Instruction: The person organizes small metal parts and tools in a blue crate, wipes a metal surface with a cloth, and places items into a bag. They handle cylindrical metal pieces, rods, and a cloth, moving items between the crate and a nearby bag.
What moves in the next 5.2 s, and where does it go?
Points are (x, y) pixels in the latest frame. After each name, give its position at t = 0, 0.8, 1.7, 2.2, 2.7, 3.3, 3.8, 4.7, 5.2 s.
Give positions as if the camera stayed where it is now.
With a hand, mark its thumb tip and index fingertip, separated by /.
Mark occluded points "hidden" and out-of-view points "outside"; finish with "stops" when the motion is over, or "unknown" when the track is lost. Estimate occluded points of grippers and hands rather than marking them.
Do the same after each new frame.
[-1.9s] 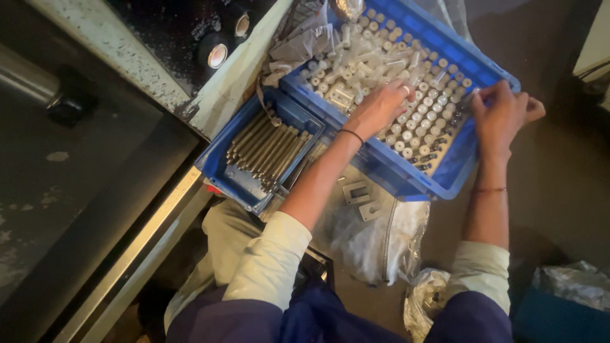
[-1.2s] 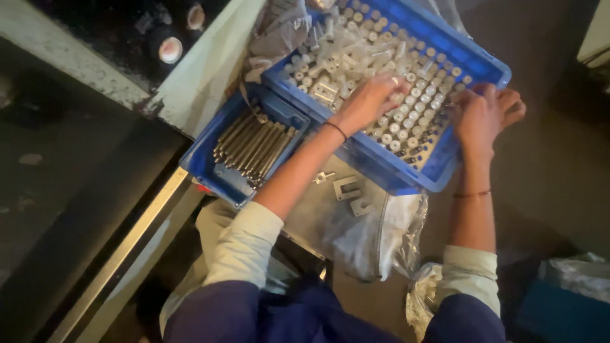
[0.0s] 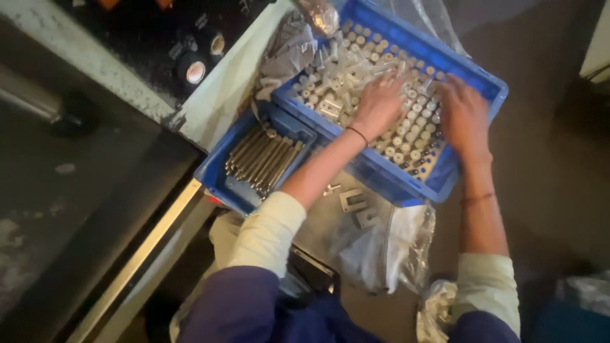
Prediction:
translucent plastic cap: (436, 86) (453, 123) (438, 122) (441, 133) hidden hidden hidden hidden hidden
translucent plastic cap: hidden hidden hidden hidden hidden hidden hidden (398, 115) (407, 126)
left hand: (401, 108)/(404, 100) (404, 102)/(407, 96) (422, 114)/(428, 102) (425, 122)/(426, 107) (428, 135)/(426, 128) (424, 144)/(424, 136) (384, 90)/(382, 87) (390, 118)/(393, 108) (396, 129)/(397, 117)
right hand: (445, 112)/(441, 90) (466, 119)/(460, 113) (443, 130)/(441, 120) (442, 137)/(439, 135) (449, 134)/(447, 127) (449, 131)/(445, 125) (448, 133)/(445, 132) (437, 157)/(426, 147) (415, 146)/(422, 121)

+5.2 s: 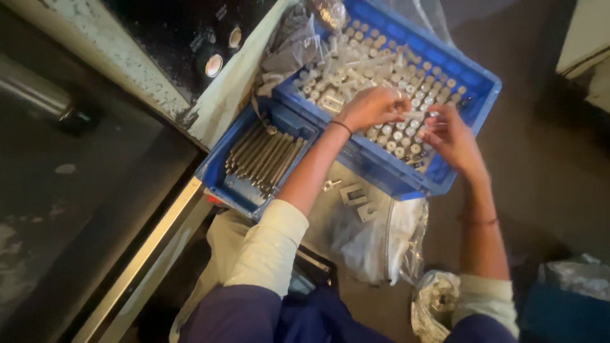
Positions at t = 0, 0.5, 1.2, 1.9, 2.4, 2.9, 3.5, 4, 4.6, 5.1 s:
translucent plastic cap: (416, 115) (432, 152) hidden hidden hidden hidden hidden hidden hidden hidden
translucent plastic cap: hidden hidden hidden (379, 121) (391, 121) (436, 149) (433, 136) hidden hidden hidden
left hand: (404, 119)/(405, 107) (406, 99)/(408, 94) (376, 77)/(377, 77) (373, 129)/(380, 116) (391, 124)/(389, 113) (399, 126)/(400, 110) (401, 124)/(405, 113) (386, 123)/(387, 109) (422, 147)/(425, 118) (422, 112)/(423, 97)
right hand: (423, 136)/(430, 110) (436, 155)/(437, 146) (405, 138)/(412, 117) (432, 157)/(428, 144) (410, 152)/(421, 123) (440, 152)/(437, 138) (428, 153)/(439, 133) (434, 125)/(439, 115) (429, 135)/(430, 126) (429, 137)/(428, 121)

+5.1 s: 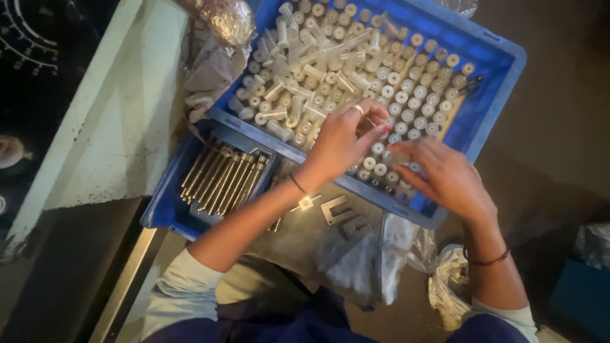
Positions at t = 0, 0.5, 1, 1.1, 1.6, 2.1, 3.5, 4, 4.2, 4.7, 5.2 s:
translucent plastic cap: hidden hidden hidden hidden hidden hidden hidden (365, 81) (463, 69) hidden hidden
left hand: (387, 136)/(387, 115) (371, 138)/(380, 127) (370, 184)/(372, 174) (371, 185)/(372, 175) (373, 189)/(374, 186) (382, 156)/(376, 140) (343, 117)/(347, 89) (344, 101)/(346, 86) (339, 103)/(347, 88) (345, 103)/(353, 92) (366, 116)/(357, 101)
right hand: (398, 171)/(395, 149) (405, 168)/(404, 153) (398, 170)/(402, 145) (397, 169)/(401, 146) (399, 166)/(401, 149) (393, 188)/(401, 170) (373, 123)/(372, 97) (375, 94)/(375, 76) (471, 80)/(469, 68) (484, 74)/(486, 81) (464, 89)/(463, 83)

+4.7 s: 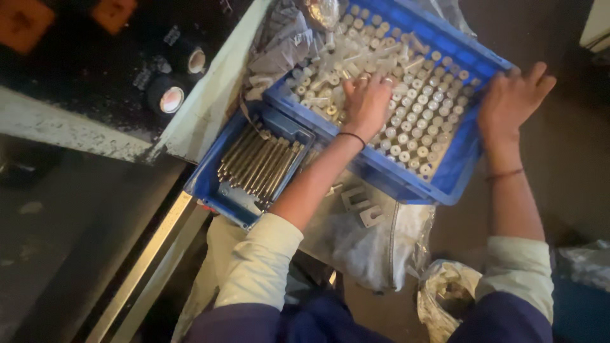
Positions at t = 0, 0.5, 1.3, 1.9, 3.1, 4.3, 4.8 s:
stained floral cloth rag: (281, 52) (281, 52) (281, 52) (281, 52) (281, 52) (183, 165) (211, 208)
left hand: (384, 95)/(392, 86) (407, 101)/(400, 88) (388, 92)/(389, 81) (389, 93)/(390, 90) (291, 178)/(292, 165) (177, 186)/(165, 149) (179, 251)/(140, 206)
right hand: (497, 85)/(498, 92) (479, 99)/(478, 94) (476, 92)/(483, 89) (475, 94)/(483, 92) (369, 147)/(368, 131) (179, 270)/(182, 246) (161, 231)/(166, 197)

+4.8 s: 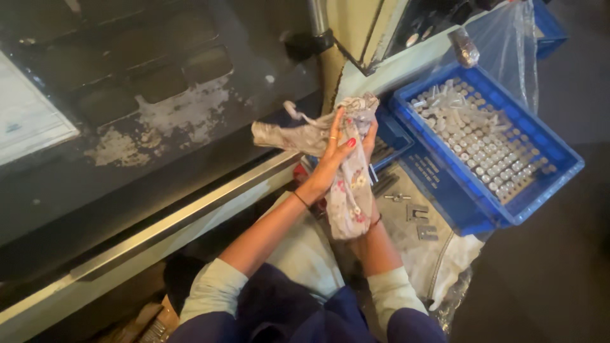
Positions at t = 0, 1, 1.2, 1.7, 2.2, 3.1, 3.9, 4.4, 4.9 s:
stained floral cloth rag: (343, 157) (348, 148) (356, 98) (407, 80) (402, 77) (404, 86) (381, 112) (391, 108) (391, 108)
left hand: (354, 147)/(343, 111) (357, 116)/(348, 89) (379, 108)/(404, 98) (419, 82)/(444, 53) (418, 86)/(438, 66) (386, 119)/(398, 103) (282, 95)/(289, 74) (263, 282)/(257, 276) (224, 240)/(224, 227)
right hand: (335, 137)/(358, 113) (380, 139)/(378, 126) (454, 101)/(455, 94) (441, 93)/(445, 88) (452, 84)/(453, 85) (427, 109)/(441, 91) (386, 100)/(387, 87) (294, 38)/(295, 6) (301, 33)/(293, 2)

